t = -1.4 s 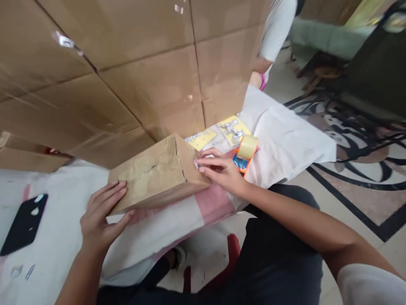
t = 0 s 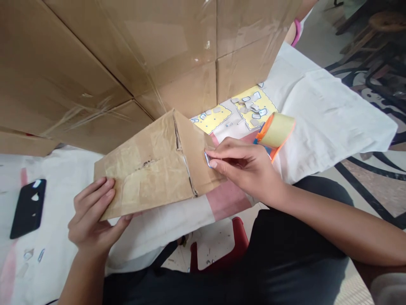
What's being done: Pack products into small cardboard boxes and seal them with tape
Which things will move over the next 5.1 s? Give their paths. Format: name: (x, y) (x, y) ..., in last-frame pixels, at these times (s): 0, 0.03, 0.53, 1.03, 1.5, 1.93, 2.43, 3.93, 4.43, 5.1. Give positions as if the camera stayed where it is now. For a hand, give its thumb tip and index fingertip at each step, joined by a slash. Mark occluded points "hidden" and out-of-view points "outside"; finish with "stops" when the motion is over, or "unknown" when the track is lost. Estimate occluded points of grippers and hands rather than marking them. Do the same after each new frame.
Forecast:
taped brown cardboard box: (159, 168) (159, 168) (164, 177) (128, 239) (113, 254) (122, 243) (118, 243) (399, 48) (346, 29) (338, 15)
small blue-edged white label: (207, 158) (208, 158) (213, 186) (161, 263) (144, 301) (149, 284) (150, 288) hidden (350, 54) (342, 53)
left hand: (135, 201)/(114, 189) (135, 201)/(115, 189) (126, 199)/(112, 186) (170, 264)/(67, 232) (163, 248)/(41, 268) (160, 245)/(72, 248) (165, 245)/(70, 252) (354, 100)/(383, 36) (343, 63)/(341, 3) (132, 234)/(144, 226)
right hand: (212, 163)/(202, 159) (212, 163)/(203, 159) (209, 186)/(198, 145) (167, 244)/(166, 179) (164, 249)/(164, 203) (171, 238)/(167, 204) (169, 242)/(165, 211) unknown

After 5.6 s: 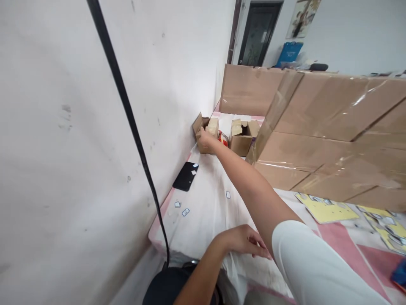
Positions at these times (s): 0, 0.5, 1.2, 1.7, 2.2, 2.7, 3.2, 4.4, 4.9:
narrow cardboard box with tabbed flaps: (207, 133) (224, 155) (276, 221) (278, 214) (270, 203) (274, 208) (353, 247) (333, 229) (314, 224)
red snack packet: (223, 139) (223, 139) (223, 139) (223, 139) (223, 139) (223, 139) (223, 139) (223, 139) (225, 147)
left hand: (270, 260)/(272, 258) (281, 274)/(277, 266) outside outside outside outside (363, 301)/(337, 250) (270, 210)/(272, 202) (229, 143)/(226, 144)

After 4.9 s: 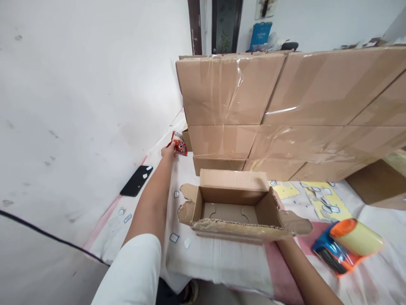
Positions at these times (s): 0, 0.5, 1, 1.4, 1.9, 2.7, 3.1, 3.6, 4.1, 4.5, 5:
narrow cardboard box with tabbed flaps: (234, 210) (232, 208) (232, 210) (238, 226) (236, 216) (238, 231) (246, 236) (244, 249) stops
orange and blue tape dispenser: (344, 246) (344, 246) (344, 246) (344, 246) (344, 246) (344, 246) (349, 257) outside outside outside outside
red snack packet: (179, 145) (199, 166) (243, 213) hidden hidden hidden hidden hidden hidden hidden hidden

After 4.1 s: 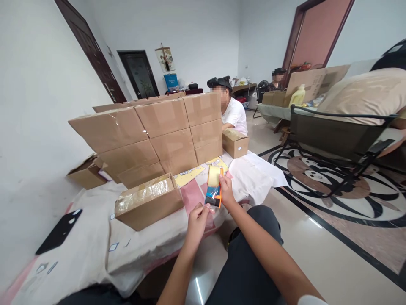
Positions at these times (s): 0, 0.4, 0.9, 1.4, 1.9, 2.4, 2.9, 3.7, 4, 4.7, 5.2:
orange and blue tape dispenser: (214, 186) (213, 192) (212, 193) (211, 193) (212, 193) (212, 194) (211, 195) (212, 195) (209, 195) (200, 199) (191, 198)
left hand: (210, 204)/(214, 213) (210, 207)/(214, 217) (209, 209)/(213, 219) (213, 212)/(213, 221) (212, 212)/(213, 221) (211, 213)/(211, 221) (205, 211)/(214, 219) (206, 211)/(216, 221) (201, 212)/(213, 222) (197, 213)/(207, 219) (207, 229)/(214, 235)
right hand: (219, 173)/(218, 183) (219, 176)/(215, 180) (217, 177)/(214, 182) (217, 178)/(214, 185) (217, 178)/(216, 185) (218, 178)/(217, 187) (218, 178)/(212, 184) (217, 180)/(213, 184) (213, 180)/(211, 184) (207, 182)/(204, 189) unknown

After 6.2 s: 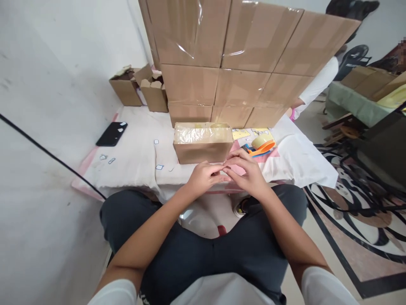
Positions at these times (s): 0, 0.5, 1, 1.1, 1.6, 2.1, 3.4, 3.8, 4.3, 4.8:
narrow cardboard box with tabbed flaps: (203, 142) (203, 142) (204, 142) (204, 142) (202, 141) (202, 139) (205, 141) (212, 141) (205, 140) (206, 140)
small blue-edged white label: hidden hidden hidden hidden hidden hidden (231, 146) (221, 156) stops
left hand: (231, 175)/(228, 172) (195, 151)/(195, 138) (194, 153)/(195, 136) (195, 152)/(197, 139) (195, 151)/(201, 140) (197, 150)/(201, 137) (193, 155)/(200, 139) (216, 164)/(214, 140) (215, 163)/(216, 154) (215, 161)/(218, 154)
right hand: (224, 170)/(222, 168) (220, 136)/(223, 138) (198, 132)/(199, 132) (197, 131)/(199, 129) (264, 125)/(264, 132) (244, 129)/(242, 129) (232, 153)/(228, 151) (227, 169)/(219, 155) (226, 159)/(222, 154) (221, 159)/(222, 160)

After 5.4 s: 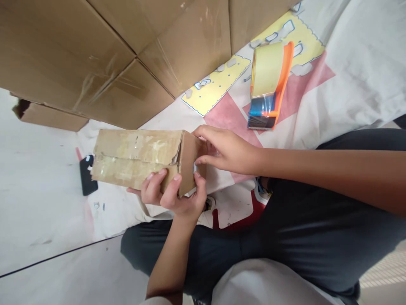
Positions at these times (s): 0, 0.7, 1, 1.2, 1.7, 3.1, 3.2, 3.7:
right hand: (197, 161)/(192, 146) (193, 159)/(200, 147) (197, 167)/(196, 147) (198, 168)/(191, 144) (196, 164)/(190, 143) (200, 166)/(190, 145) (202, 168)/(188, 146) (195, 167)/(189, 145)

